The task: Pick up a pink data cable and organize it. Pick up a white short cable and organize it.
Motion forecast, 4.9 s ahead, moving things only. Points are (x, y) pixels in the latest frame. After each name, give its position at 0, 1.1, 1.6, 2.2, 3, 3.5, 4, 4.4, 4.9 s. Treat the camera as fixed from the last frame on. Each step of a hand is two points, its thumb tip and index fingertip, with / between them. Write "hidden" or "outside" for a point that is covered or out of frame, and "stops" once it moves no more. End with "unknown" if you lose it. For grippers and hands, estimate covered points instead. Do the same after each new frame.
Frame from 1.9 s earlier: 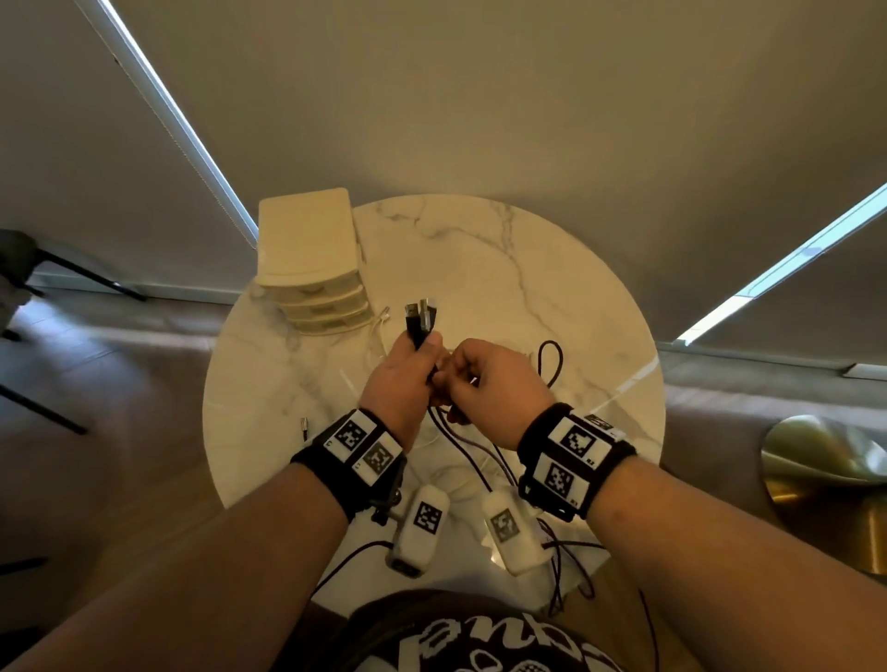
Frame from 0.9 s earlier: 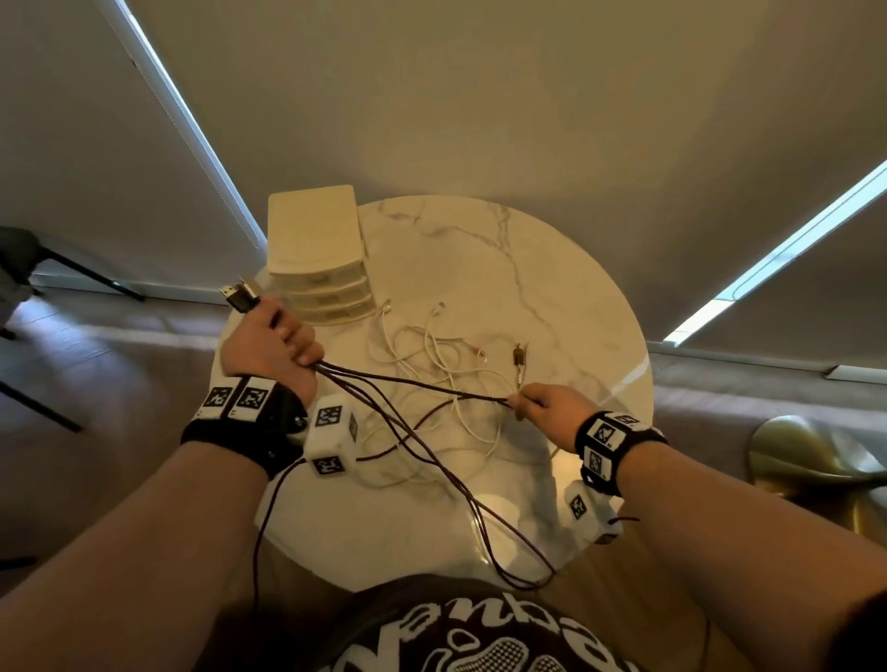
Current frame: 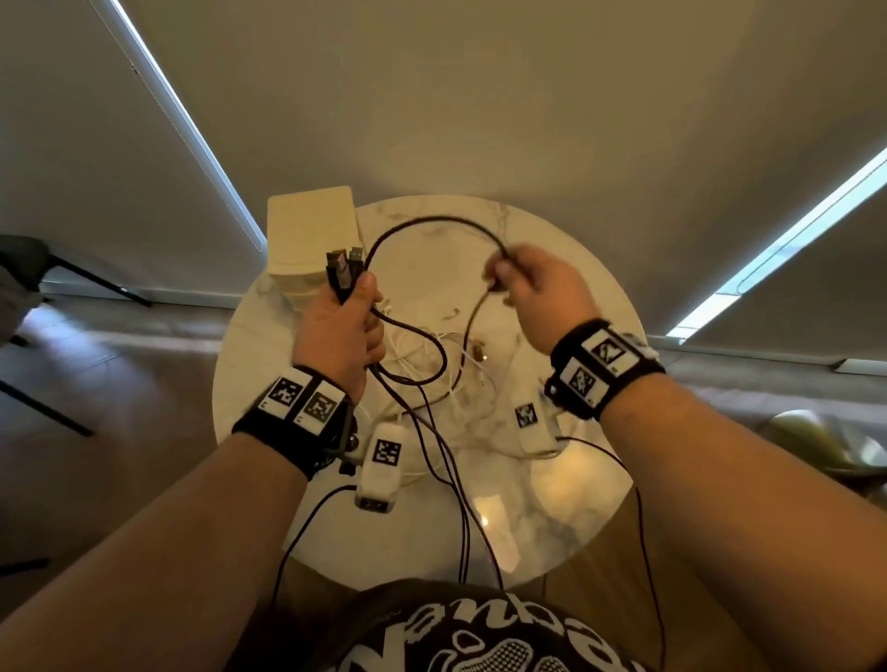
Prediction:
bundle of mostly black cables: (395, 367) (449, 385) (451, 408) (479, 405) (462, 346) (447, 324) (415, 326) (404, 352) (387, 379)
white data cable: (441, 374) (441, 374) (441, 374) (441, 374) (441, 374) (441, 374) (441, 374) (427, 353) (414, 333)
left hand: (366, 278)/(372, 303) (455, 312)/(450, 325) (447, 324)/(452, 329) (487, 340)/(503, 345) (394, 262)/(408, 279) (294, 257)/(318, 267) (344, 257)/(360, 267) (380, 295)/(393, 285) (346, 324)/(352, 330)
right hand: (503, 266)/(487, 270) (570, 407)/(591, 413) (537, 407)/(508, 374) (472, 309)/(463, 291) (518, 388)/(539, 418) (569, 361)/(585, 371) (429, 353)/(448, 372) (381, 289)/(391, 237) (419, 303)/(419, 304)

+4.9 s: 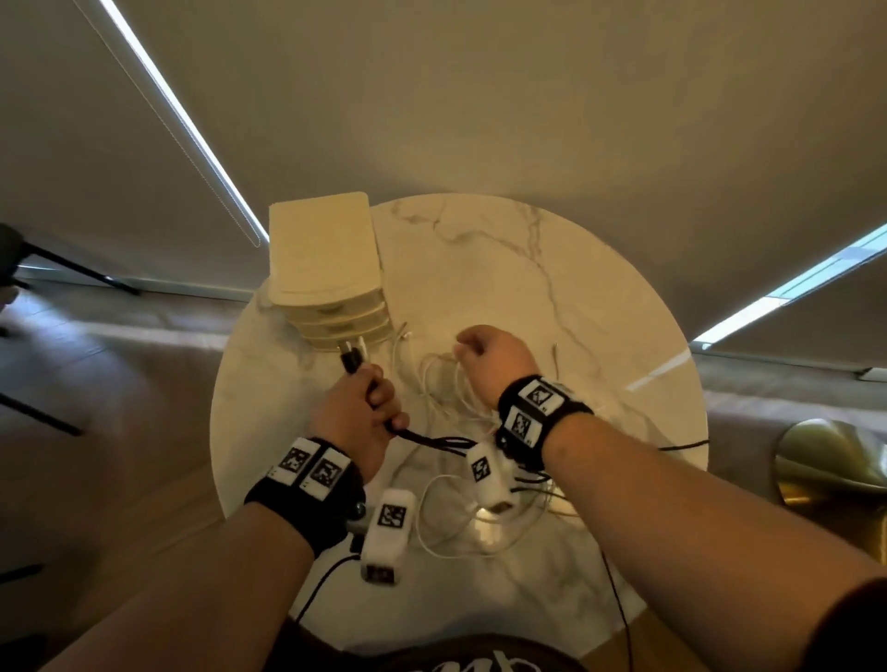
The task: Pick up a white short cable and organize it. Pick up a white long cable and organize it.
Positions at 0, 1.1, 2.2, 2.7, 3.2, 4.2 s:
bundle of mostly black cables: (419, 438) (455, 437) (452, 451) (492, 476) (475, 470) (523, 496)
white data cable: (450, 381) (541, 247) (523, 476) (554, 449) (537, 370) (644, 592)
left hand: (369, 368)/(378, 381) (365, 347)/(384, 365) (288, 338)/(320, 371) (473, 324)/(459, 342) (381, 314)/(383, 356) (498, 391)/(510, 377)
right hand: (454, 341)/(452, 338) (530, 239)/(514, 237) (561, 422)/(565, 440) (499, 317)/(495, 344) (570, 269)/(550, 288) (698, 447)/(661, 391)

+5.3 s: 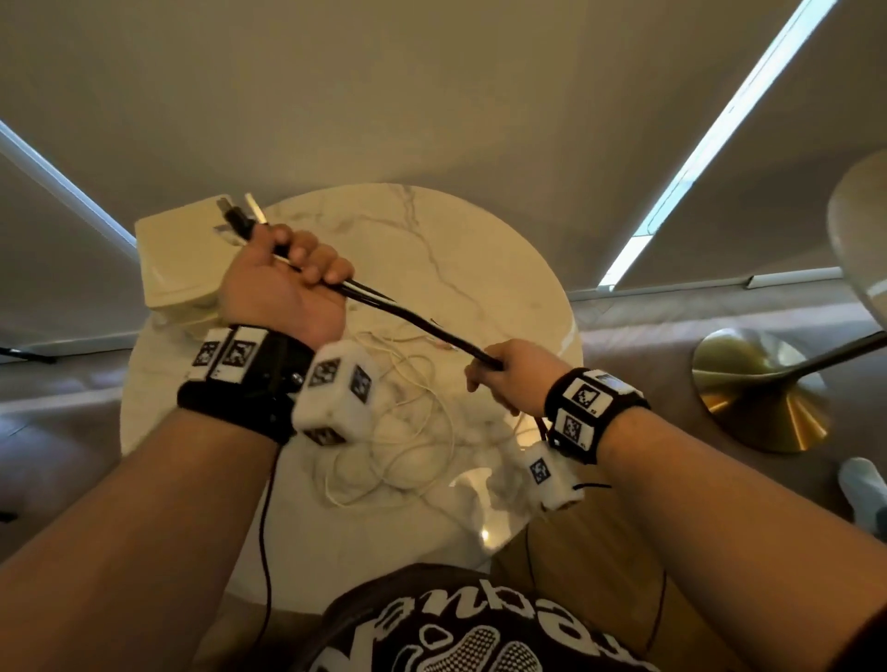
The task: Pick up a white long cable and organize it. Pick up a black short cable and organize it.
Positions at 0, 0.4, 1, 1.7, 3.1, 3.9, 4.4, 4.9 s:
bundle of mostly black cables: (409, 317) (402, 356) (392, 375) (376, 383) (336, 432) (333, 409) (340, 402) (342, 378)
white data cable: (409, 314) (402, 353) (392, 366) hidden (338, 445) (368, 424) (374, 421) (365, 414)
pink data cable: (395, 430) (395, 430) (395, 430) (395, 430) (383, 397) (388, 248) (338, 235) (300, 322)
left hand: (272, 226)/(290, 241) (243, 253)/(259, 260) (254, 274)/(268, 288) (323, 300)/(339, 312) (233, 342)/(229, 366) (266, 339)/(263, 347) (259, 330)/(280, 334) (288, 307)/(313, 314)
right hand: (462, 369)/(471, 392) (495, 441)/(529, 462) (493, 452)/(518, 417) (369, 344)/(371, 289) (408, 390)/(427, 401) (388, 212)/(392, 221) (340, 161)/(315, 195) (300, 308)/(316, 324)

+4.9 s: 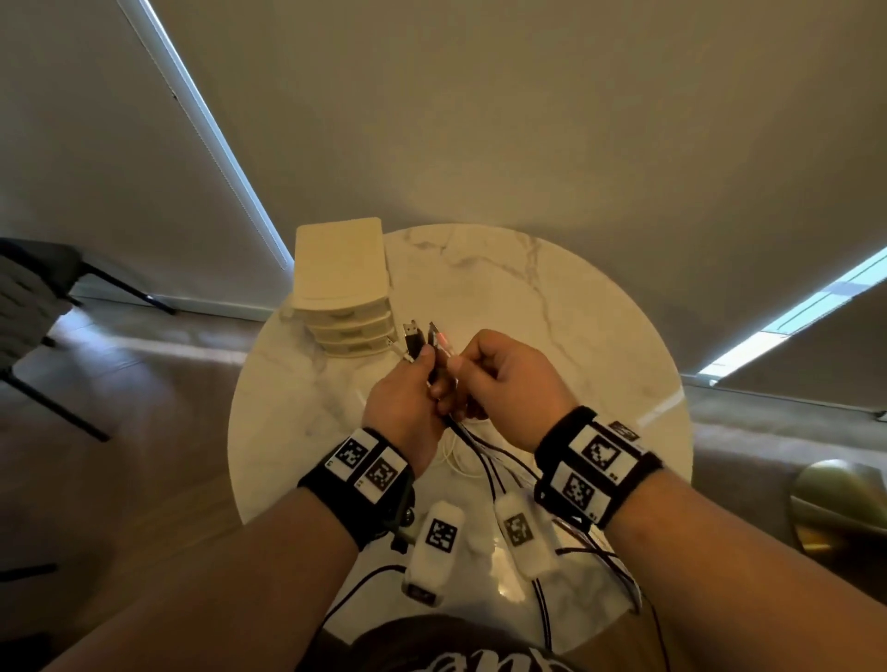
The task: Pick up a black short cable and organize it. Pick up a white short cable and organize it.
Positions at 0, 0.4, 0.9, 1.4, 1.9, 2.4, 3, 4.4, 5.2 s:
bundle of mostly black cables: (464, 432) (459, 430) (427, 414) (435, 442) (446, 430) (456, 439) (438, 436) (492, 489) (509, 485)
white data cable: (478, 476) (474, 468) (469, 459) (480, 503) (495, 475) hidden hidden hidden hidden
pink data cable: (450, 374) (446, 381) (449, 399) (461, 310) (447, 314) (432, 306) (450, 370) (575, 403) (516, 537)
thin beige cable with metallic plug: hidden hidden hidden hidden hidden hidden (586, 417) (636, 397) (636, 397)
left hand: (431, 349)/(451, 362) (445, 353)/(466, 353) (339, 316)/(373, 334) (421, 310)/(417, 320) (409, 290)/(403, 315) (460, 321)/(453, 327) (370, 307)/(376, 321) (514, 380)/(501, 398) (544, 371)/(530, 384)
right hand: (452, 359)/(461, 378) (449, 359)/(466, 376) (491, 429)/(502, 449) (493, 278)/(488, 303) (476, 335)/(474, 348) (461, 333)/(467, 356) (590, 445)/(625, 433) (673, 446)/(660, 455) (603, 406)/(595, 385)

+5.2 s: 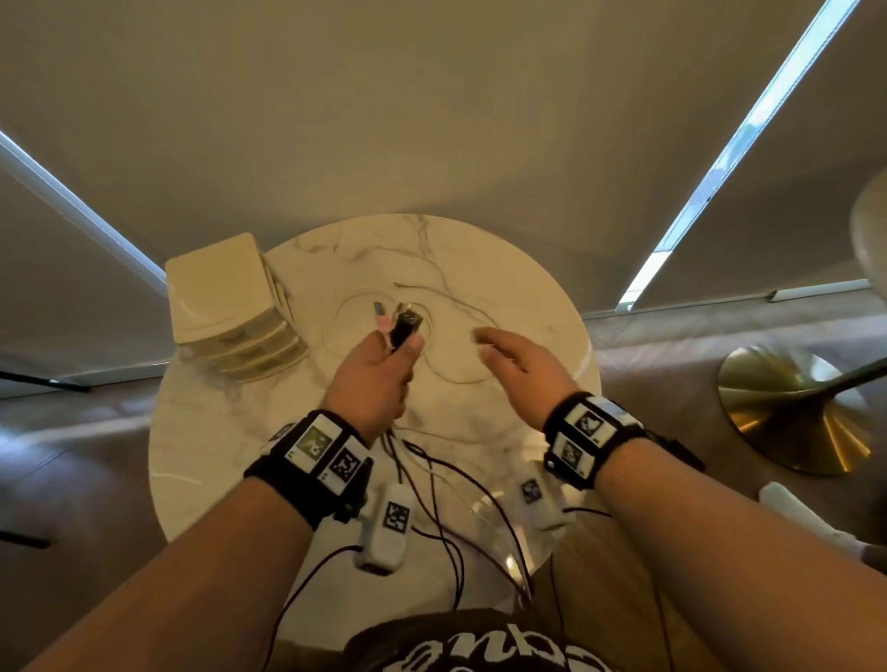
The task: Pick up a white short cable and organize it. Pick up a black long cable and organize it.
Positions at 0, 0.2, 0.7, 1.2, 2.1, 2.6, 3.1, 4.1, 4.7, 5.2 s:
bundle of mostly black cables: (409, 446) (424, 438) (426, 404) (399, 325) (390, 353) (391, 376) (408, 412) (354, 396) (320, 432) (311, 450)
pink data cable: (430, 492) (436, 476) (426, 397) (403, 329) (397, 357) (391, 376) (378, 385) (355, 400) (325, 434) (315, 452)
white USB cable: (381, 316) (381, 316) (381, 316) (381, 316) (381, 316) (381, 316) (381, 316) (381, 316) (381, 316) (238, 301)
left hand: (413, 333)/(407, 349) (433, 334)/(449, 340) (410, 323)/(426, 312) (307, 250)/(312, 273) (251, 245)/(246, 276) (304, 282)/(313, 318) (393, 362)/(390, 339) (238, 343)/(241, 357) (247, 391)/(245, 393) (252, 400)/(254, 403)
right hand: (481, 351)/(477, 335) (396, 324)/(421, 260) (391, 308)/(403, 262) (460, 333)/(487, 356) (481, 425)/(495, 343) (430, 424)/(445, 421) (340, 334)/(314, 300) (455, 426)/(488, 445) (366, 384)/(364, 381) (362, 376)/(369, 366)

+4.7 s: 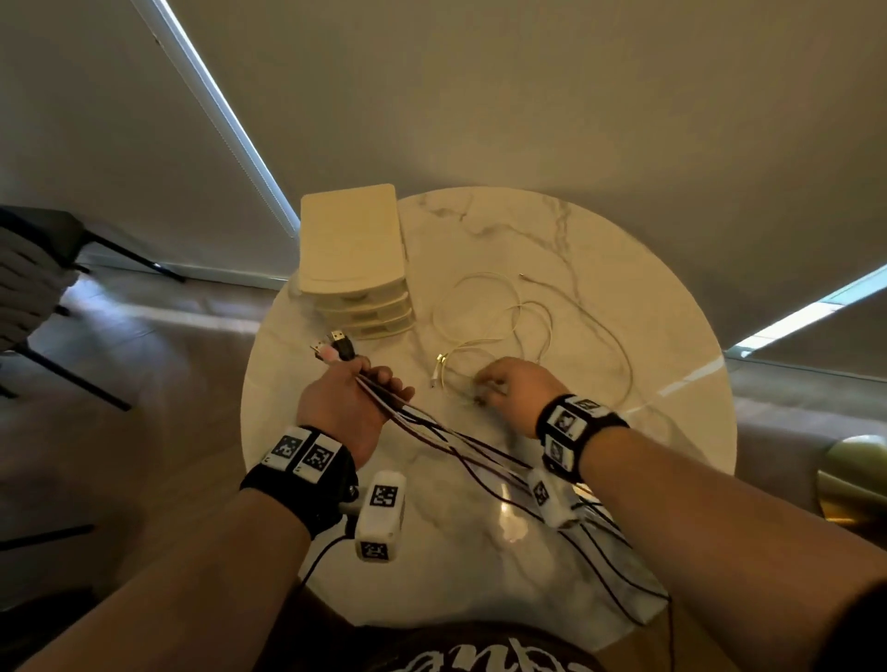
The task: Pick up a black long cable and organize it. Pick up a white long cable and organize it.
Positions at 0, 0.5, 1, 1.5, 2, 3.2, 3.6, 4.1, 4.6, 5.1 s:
bundle of mostly black cables: (432, 432) (416, 446) (419, 455) (433, 465) (463, 459) (486, 455) (450, 444) (467, 459) (486, 473) (467, 460)
pink data cable: (437, 436) (420, 449) (422, 459) (436, 470) (469, 467) (495, 463) (465, 465) (483, 491) (508, 522) (481, 484)
white USB cable: (485, 319) (476, 327) (471, 356) (475, 358) (527, 273) (467, 385) (468, 363) (557, 324) (515, 421) (436, 377)
thin beige cable with metallic plug: (568, 333) (568, 333) (568, 333) (568, 333) (504, 340) (541, 328) (526, 357) (525, 339) (545, 308) (533, 341)
left hand: (366, 365)/(368, 369) (364, 371)/(369, 378) (370, 379)/(380, 385) (380, 389)/(389, 401) (409, 378)/(417, 385) (428, 347)/(444, 349) (293, 301)/(319, 327) (429, 300)/(421, 322) (505, 372)/(481, 366) (410, 343)/(395, 350)
right hand: (483, 388)/(478, 381) (474, 372)/(480, 361) (471, 398)/(471, 400) (487, 396)/(478, 389) (548, 222)/(531, 243) (469, 407)/(469, 392) (579, 392)/(578, 400) (545, 281)/(533, 299) (494, 372)/(497, 381) (553, 353)/(543, 357)

